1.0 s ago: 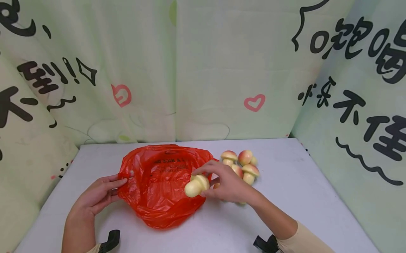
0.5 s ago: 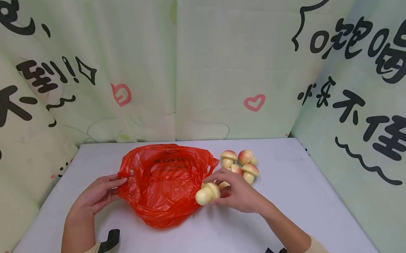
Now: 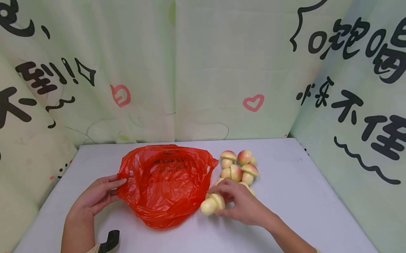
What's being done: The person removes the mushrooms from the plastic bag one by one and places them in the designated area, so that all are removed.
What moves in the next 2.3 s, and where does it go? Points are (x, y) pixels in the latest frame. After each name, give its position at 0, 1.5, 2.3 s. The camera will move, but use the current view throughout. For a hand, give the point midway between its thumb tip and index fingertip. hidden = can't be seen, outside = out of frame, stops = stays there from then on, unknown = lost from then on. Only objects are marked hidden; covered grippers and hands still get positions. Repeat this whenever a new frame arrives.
cream toy mushroom with pink cap: (213, 204) (224, 211) hidden
right hand: (218, 201) (227, 208) unknown

